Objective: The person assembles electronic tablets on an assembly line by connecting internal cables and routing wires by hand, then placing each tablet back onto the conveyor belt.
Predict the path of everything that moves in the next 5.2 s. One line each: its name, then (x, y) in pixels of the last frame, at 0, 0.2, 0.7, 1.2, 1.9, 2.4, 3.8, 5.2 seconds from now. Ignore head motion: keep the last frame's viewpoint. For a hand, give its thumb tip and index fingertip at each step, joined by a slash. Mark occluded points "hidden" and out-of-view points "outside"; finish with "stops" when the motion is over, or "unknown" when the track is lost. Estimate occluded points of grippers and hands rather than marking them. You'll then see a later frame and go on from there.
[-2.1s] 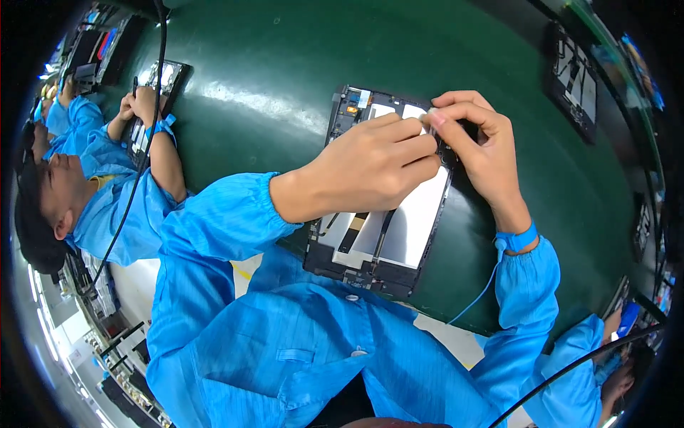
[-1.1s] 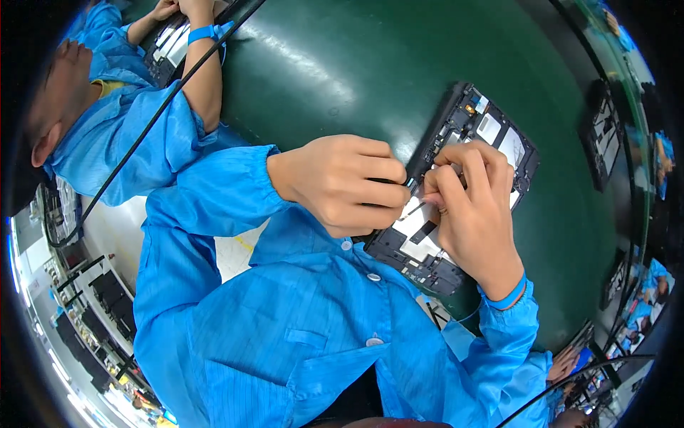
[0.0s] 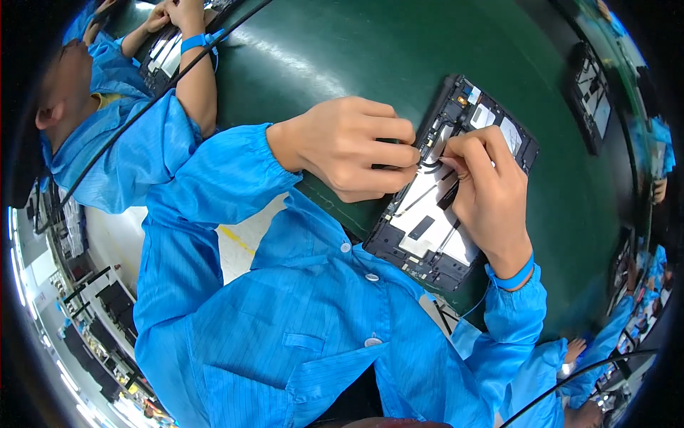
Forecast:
opened black tablet with exposed cables: (449, 184) (451, 185) (455, 185) (457, 188) (455, 188) (453, 188) (446, 40) (430, 26)
left hand: (391, 173)/(407, 165) (391, 173)/(410, 165) (395, 173)/(414, 166) (398, 161)/(420, 157) (410, 120)/(443, 118) (410, 116)/(448, 117) (409, 106)/(437, 54) (378, 66)/(405, 23)
right hand: (454, 166)/(451, 154) (459, 169)/(455, 156) (460, 170)/(459, 158) (452, 148)/(458, 141) (470, 120)/(473, 112) (469, 116)/(472, 107) (553, 117)/(560, 106) (530, 108)/(539, 97)

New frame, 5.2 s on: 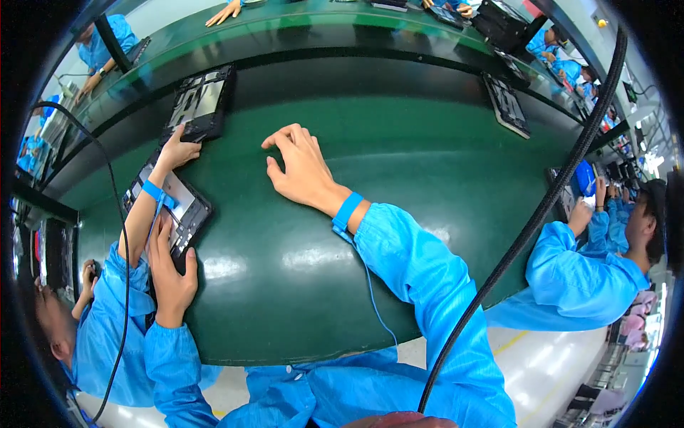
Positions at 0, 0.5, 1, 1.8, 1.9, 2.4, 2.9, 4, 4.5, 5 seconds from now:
opened black tablet with exposed cables: (171, 212) (165, 208) (167, 159) (132, 138) stops
opened black tablet with exposed cables: (507, 105) (507, 105) (507, 105) (507, 105) (507, 105) (507, 105) (507, 105) (507, 105) (507, 105) (429, 99)
left hand: (184, 252)/(167, 219) (185, 255)/(168, 223) (168, 200)/(159, 171) (177, 192)/(185, 173) (178, 192)/(186, 176) (188, 192)/(197, 182) (197, 185)/(204, 177) (340, 283)/(342, 288) (413, 312)/(410, 311) (423, 324)/(415, 316)
right hand: (273, 162)/(269, 148) (273, 165)/(269, 148) (277, 165)/(272, 149) (275, 169)/(269, 155) (275, 169)/(270, 155) (279, 166)/(273, 154) (293, 175)/(288, 163) (300, 180)/(296, 168) (321, 161)/(314, 153) (456, 126)/(461, 119)

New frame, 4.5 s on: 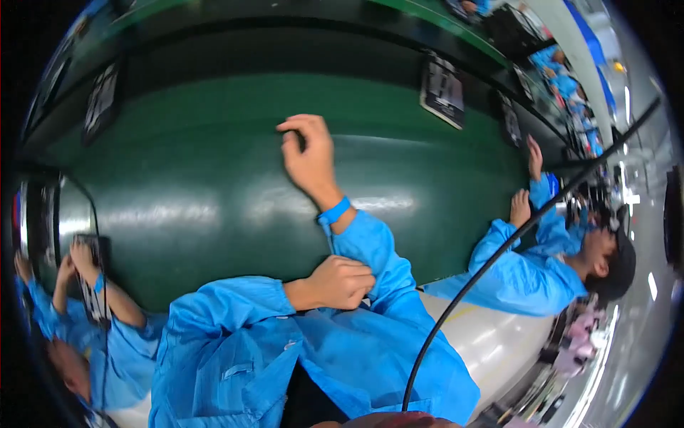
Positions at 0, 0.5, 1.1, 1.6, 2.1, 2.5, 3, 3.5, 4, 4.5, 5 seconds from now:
opened black tablet with exposed cables: (442, 91) (411, 89) (438, 80) (358, 106) (217, 225) (228, 214) (232, 252) (227, 255) (225, 253) (206, 255) (203, 256)
left hand: (364, 288)/(362, 288) (373, 301)/(366, 293) (380, 294)/(372, 288) (343, 235)/(331, 237) (219, 170)/(196, 139) (219, 183)/(203, 143) (209, 199)/(200, 159) (215, 206)/(218, 180) (219, 200)/(223, 181) (221, 224)/(231, 176) (226, 227)/(233, 175)
right hand: (293, 137)/(287, 130) (433, 117)/(439, 111) (460, 96)/(454, 91) (400, 122)/(385, 101) (319, 265)/(287, 209) (310, 177)/(320, 133) (299, 184)/(301, 151) (298, 218)/(305, 165) (297, 213)/(299, 163) (255, 206)/(249, 193) (251, 203)/(246, 199)

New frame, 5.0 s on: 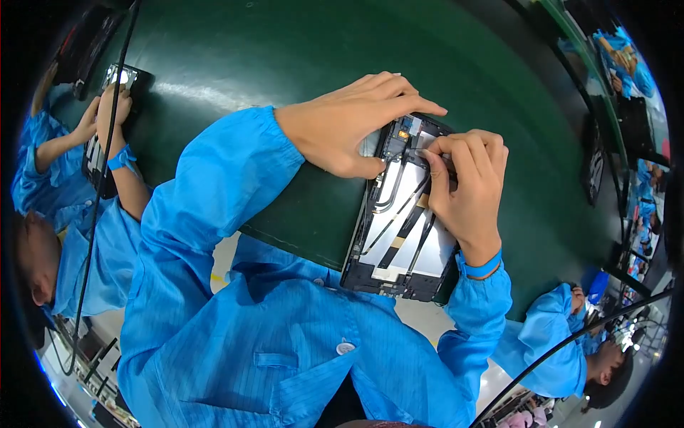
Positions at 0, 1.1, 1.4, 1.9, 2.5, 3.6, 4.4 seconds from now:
left hand: (378, 162)/(437, 114) (367, 162)/(450, 126) (368, 164)/(448, 120) (366, 164)/(444, 118) (365, 164)/(446, 123) (375, 160)/(441, 141) (389, 157)/(409, 156)
right hand: (433, 158)/(437, 151) (435, 172)/(438, 165) (434, 170)/(437, 166) (432, 166)/(437, 161) (431, 167)/(437, 161) (435, 192)/(427, 174) (439, 191)/(431, 170)

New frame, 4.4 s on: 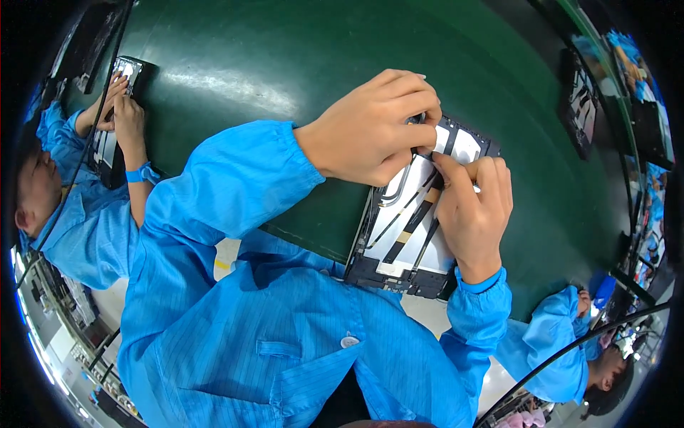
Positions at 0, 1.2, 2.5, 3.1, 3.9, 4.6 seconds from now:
left hand: (397, 143)/(418, 143) (374, 186)/(395, 161) (393, 213)/(400, 162) (409, 185)/(437, 186) (411, 245)/(443, 217) (427, 210)/(456, 188)
right hand: (449, 181)/(441, 158) (436, 200)/(427, 177) (492, 187)/(498, 163) (491, 190)/(493, 165) (485, 192)/(489, 163) (484, 192)/(488, 163)

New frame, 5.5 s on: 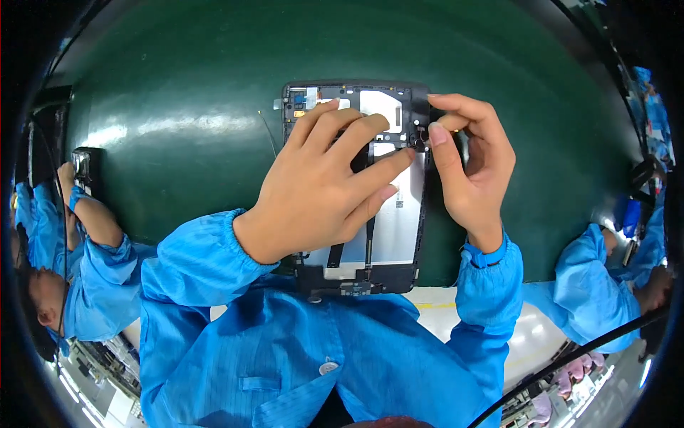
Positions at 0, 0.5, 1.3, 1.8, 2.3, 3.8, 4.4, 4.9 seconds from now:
left hand: (377, 184)/(402, 161) (384, 190)/(405, 155) (373, 185)/(403, 149) (379, 179)/(399, 153) (376, 173)/(402, 150) (259, 140)/(270, 131) (288, 138)/(283, 77) (286, 121)/(283, 62)
right hand: (432, 129)/(429, 97) (410, 109)/(416, 73) (383, 107)/(362, 73) (402, 121)/(386, 60) (424, 151)/(387, 65) (427, 156)/(389, 75) (435, 148)/(403, 55) (445, 150)/(416, 49)

